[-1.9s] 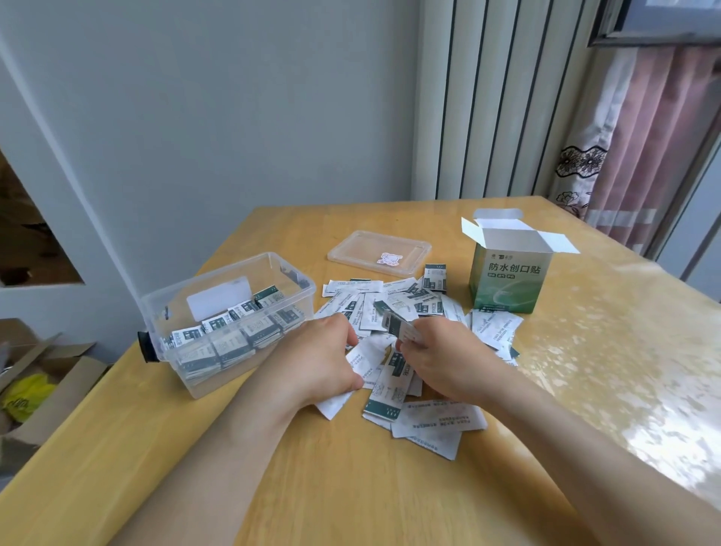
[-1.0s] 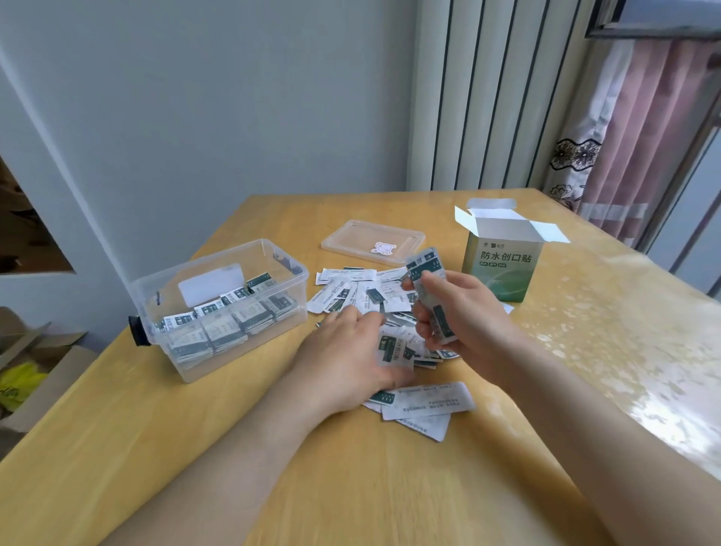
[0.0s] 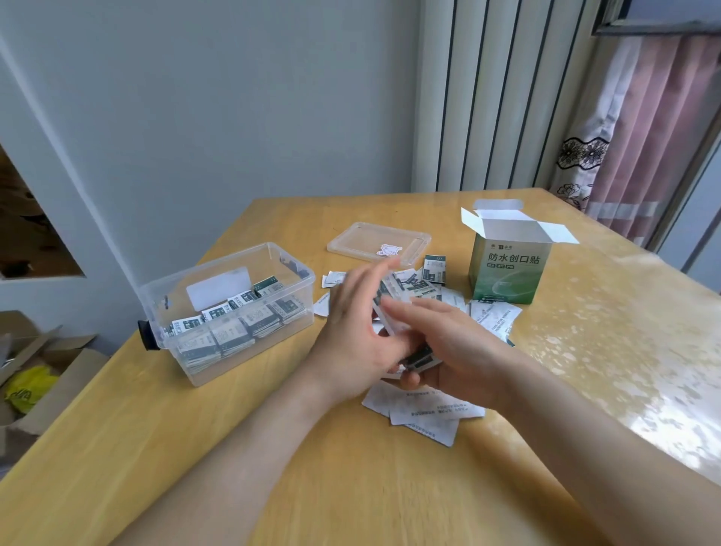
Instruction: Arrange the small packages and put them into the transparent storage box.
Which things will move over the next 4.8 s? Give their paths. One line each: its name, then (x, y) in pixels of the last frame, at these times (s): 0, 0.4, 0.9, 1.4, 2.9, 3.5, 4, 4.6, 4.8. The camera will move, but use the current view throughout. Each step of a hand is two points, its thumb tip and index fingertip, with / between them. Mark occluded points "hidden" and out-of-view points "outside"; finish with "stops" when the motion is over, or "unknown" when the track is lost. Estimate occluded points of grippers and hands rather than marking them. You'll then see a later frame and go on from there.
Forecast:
stack of green-and-white bandage packets: (402, 321) (456, 280) (452, 291) (444, 277) (415, 299) (434, 306) (444, 310) (469, 274) (433, 283)
left hand: (419, 330)/(404, 256) (393, 322)/(378, 275) (390, 298)/(418, 290) (390, 287)/(391, 283) (399, 282)/(395, 254) (412, 280)/(426, 258) (439, 361)/(418, 327) (381, 292)/(391, 314) (418, 307)/(415, 314)
right hand: (377, 297)/(374, 327) (450, 284)/(455, 306) (454, 300)/(466, 318) (419, 282)/(433, 300) (424, 250)/(378, 275) (404, 279)/(424, 324) (435, 349)/(445, 334) (445, 254)/(431, 282) (403, 277)/(415, 298)

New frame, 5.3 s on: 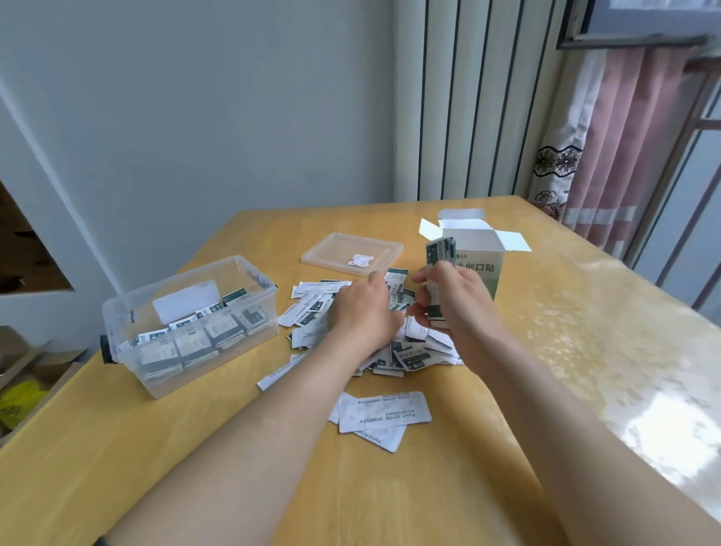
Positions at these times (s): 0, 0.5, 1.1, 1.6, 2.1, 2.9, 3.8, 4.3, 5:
stack of green-and-white bandage packets: (440, 270) (437, 273) (383, 293) (359, 311) (351, 318) (366, 303) (348, 311) (342, 319) (359, 315)
left hand: (399, 309)/(380, 288) (359, 309)/(348, 306) (376, 290)/(369, 255) (337, 271)/(334, 303) (353, 286)/(347, 310) (362, 304)/(373, 262) (355, 288)/(358, 282) (357, 287)/(361, 293) (395, 358)/(384, 253)
right hand: (426, 278)/(412, 284) (412, 266)/(412, 283) (364, 294)/(363, 319) (356, 266)/(359, 294) (356, 282)/(343, 309) (381, 280)/(370, 301) (361, 264)/(355, 302) (334, 332)/(354, 334) (351, 310)/(347, 317)

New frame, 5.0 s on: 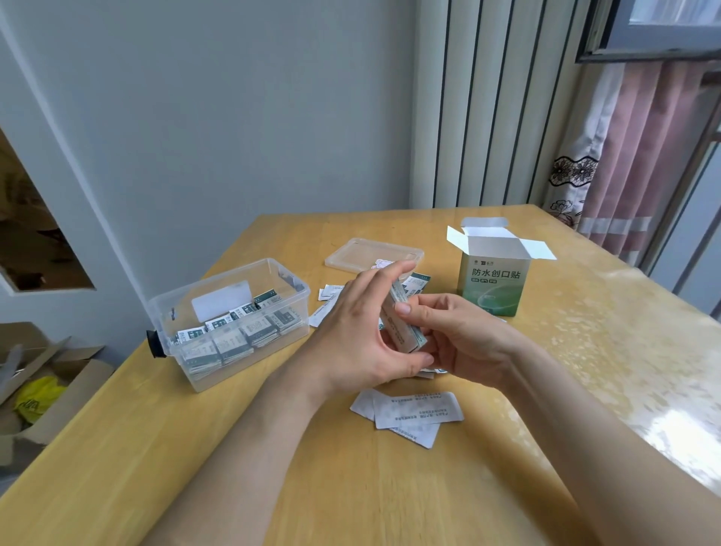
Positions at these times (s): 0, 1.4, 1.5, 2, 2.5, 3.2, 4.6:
stack of green-and-white bandage packets: (401, 316) (200, 293) (197, 307) (198, 330) (196, 328) (195, 337) (195, 337)
left hand: (432, 359)/(423, 259) (185, 255)/(187, 259) (173, 264)/(175, 273) (183, 282)/(187, 292) (169, 299)/(199, 310) (195, 281)/(227, 287) (359, 294)/(360, 299)
right hand: (392, 312)/(384, 319) (201, 304)/(218, 291) (198, 317)/(215, 303) (188, 329)/(206, 320) (217, 302)/(208, 304) (244, 265)/(233, 258) (413, 322)/(405, 312)

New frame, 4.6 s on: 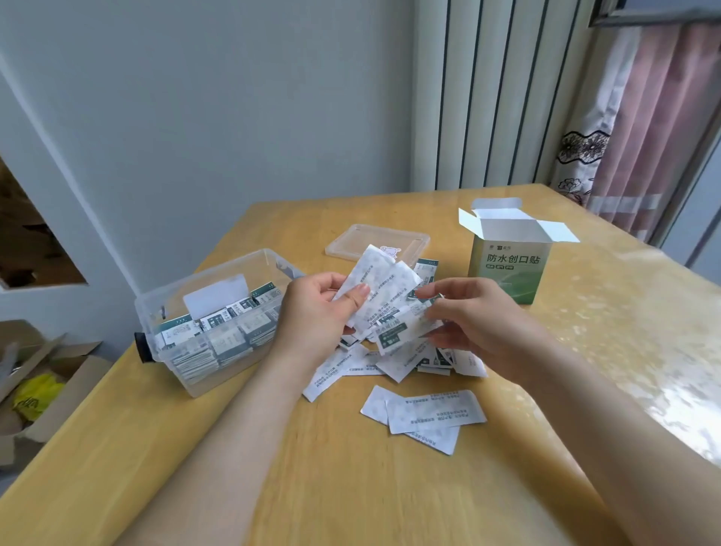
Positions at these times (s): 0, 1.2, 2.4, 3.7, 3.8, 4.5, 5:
stack of green-and-white bandage packets: (385, 298) (425, 288) (456, 275) (423, 317) (441, 313) (419, 318) (469, 289)
left hand: (366, 285)/(366, 291) (403, 314)/(394, 275) (385, 290)/(384, 292) (402, 288)/(412, 257) (415, 312)/(441, 288) (421, 263)/(415, 283) (449, 344)/(438, 311)
right hand: (425, 314)/(416, 304) (442, 297)/(434, 303) (466, 287)/(457, 282) (417, 302)/(400, 315) (432, 290)/(414, 301) (402, 316)/(401, 336) (476, 297)/(486, 314)

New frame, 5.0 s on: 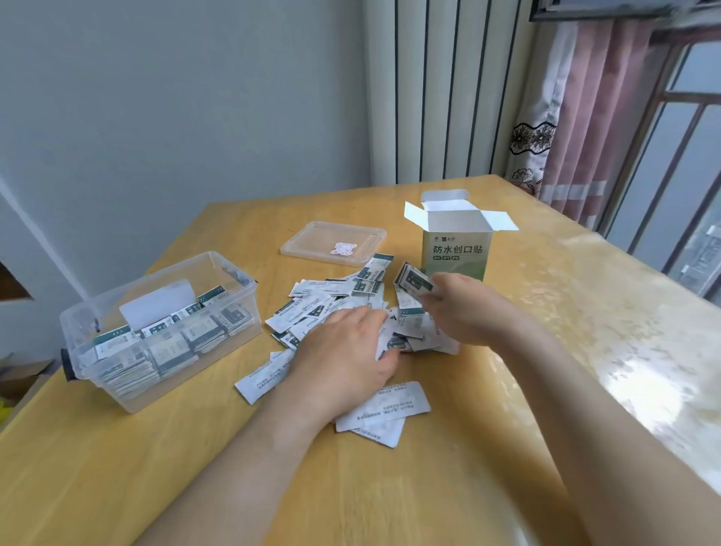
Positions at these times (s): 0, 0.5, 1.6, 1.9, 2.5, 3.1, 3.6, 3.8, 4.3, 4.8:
stack of green-and-white bandage packets: (416, 281) (408, 290) (387, 288) (378, 289) (374, 300) (374, 304) (360, 297) (360, 300) (370, 299) (347, 306)
left hand: (398, 338)/(388, 305) (346, 324)/(372, 281) (340, 279)/(337, 269) (351, 296)/(344, 259) (360, 294)/(362, 244) (394, 338)/(380, 266) (392, 324)/(364, 262) (399, 329)/(377, 270) (359, 285)/(364, 281) (334, 280)/(339, 268)
right hand: (423, 289)/(433, 305) (395, 290)/(388, 297) (377, 272)/(356, 300) (374, 275)/(357, 300) (370, 271)/(343, 307) (370, 279)/(345, 297) (355, 289)/(346, 309) (349, 306)/(361, 317) (380, 298)/(369, 305) (356, 306)/(379, 292)

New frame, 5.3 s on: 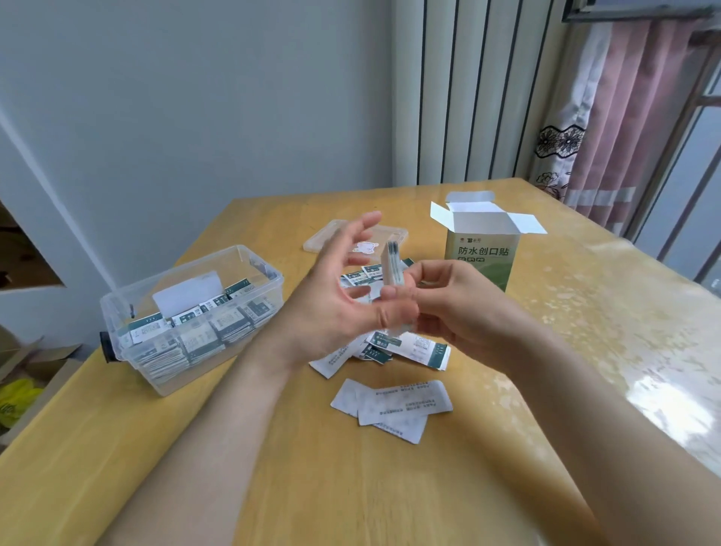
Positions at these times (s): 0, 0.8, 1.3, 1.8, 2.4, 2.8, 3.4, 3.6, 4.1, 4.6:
stack of green-and-white bandage packets: (393, 281) (378, 279) (264, 251) (185, 272) (181, 321) (184, 323) stops
few green-and-white bandage packets: hidden hidden hidden hidden hidden hidden hidden (352, 301) (378, 316) (353, 311)
left hand: (425, 305)/(390, 215) (424, 327)/(410, 235) (259, 233)/(274, 224) (144, 236)/(137, 222) (128, 319)/(121, 340) (116, 315)/(148, 328) (247, 289)/(278, 286) (345, 307)/(335, 310) (367, 314)/(363, 297) (357, 282)/(364, 277)
right hand: (379, 298)/(399, 299) (377, 321)/(391, 303) (265, 283)/(293, 272) (167, 284)/(186, 270) (182, 326)/(201, 300) (192, 317)/(201, 298) (278, 248)/(277, 253) (356, 305)/(356, 287) (396, 318)/(377, 295) (357, 294)/(357, 284)

